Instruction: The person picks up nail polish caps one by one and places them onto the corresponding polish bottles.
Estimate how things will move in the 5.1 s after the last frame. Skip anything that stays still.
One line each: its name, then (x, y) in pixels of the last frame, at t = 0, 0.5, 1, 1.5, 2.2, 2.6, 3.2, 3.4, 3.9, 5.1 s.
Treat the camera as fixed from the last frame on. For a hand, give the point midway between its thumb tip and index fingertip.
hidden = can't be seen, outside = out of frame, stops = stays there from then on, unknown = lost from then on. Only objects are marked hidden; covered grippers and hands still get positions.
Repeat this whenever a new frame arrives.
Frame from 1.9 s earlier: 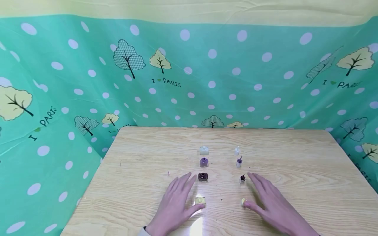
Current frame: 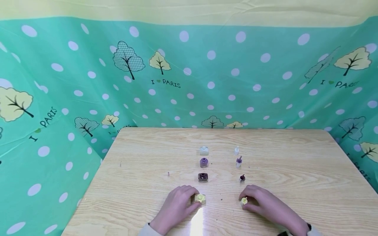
yellow nail polish bottle: (200, 199) (199, 198) (196, 195) (195, 193) (196, 188) (200, 187) (203, 188) (204, 188) (204, 190) (207, 189)
white cap with yellow brush: (245, 201) (245, 198) (245, 196) (244, 187) (238, 185) (232, 184) (228, 185) (227, 186) (225, 188) (222, 188)
left hand: (198, 202) (196, 203) (194, 200) (194, 196) (196, 192) (199, 190) (203, 191) (204, 191) (205, 193) (207, 192)
right hand: (238, 205) (240, 203) (240, 199) (240, 189) (234, 187) (228, 187) (224, 188) (223, 189) (221, 190) (218, 191)

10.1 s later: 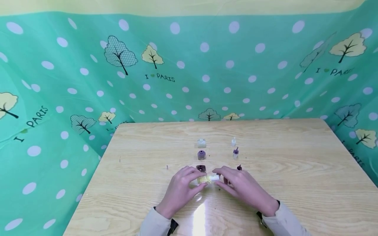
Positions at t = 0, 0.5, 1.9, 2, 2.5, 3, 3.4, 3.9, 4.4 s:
white cap with yellow brush: (214, 178) (214, 178) (215, 181) (214, 181) (214, 180) (214, 180) (214, 180) (211, 181) (208, 183)
right hand: (213, 180) (214, 182) (214, 185) (213, 185) (213, 184) (213, 184) (213, 184) (213, 185) (217, 186)

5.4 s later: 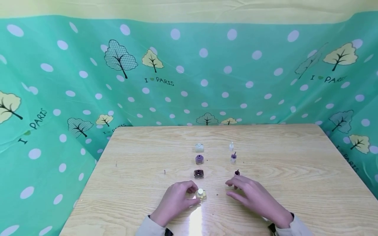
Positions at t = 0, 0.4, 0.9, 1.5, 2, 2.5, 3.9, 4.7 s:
left hand: (197, 198) (191, 196) (189, 184) (190, 178) (193, 175) (195, 175) (195, 179) (196, 179)
right hand: (225, 191) (232, 189) (239, 185) (235, 177) (233, 177) (231, 177) stops

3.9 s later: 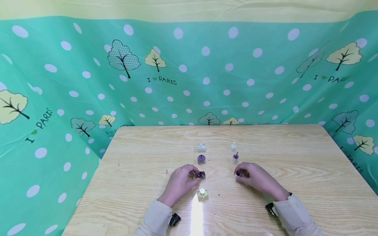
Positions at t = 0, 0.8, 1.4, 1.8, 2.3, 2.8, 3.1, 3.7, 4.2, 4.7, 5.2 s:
white cap with dark red brush: (238, 174) (236, 171) (231, 172) (226, 169) (222, 170) (218, 172) (215, 173) (214, 174) stops
left hand: (197, 178) (198, 178) (198, 176) (200, 175) (201, 177) (202, 177) (203, 176) (205, 178) stops
right hand: (234, 178) (232, 176) (227, 176) (222, 173) (218, 174) (215, 175) (211, 176) (210, 179) (213, 181) (214, 178) (215, 179)

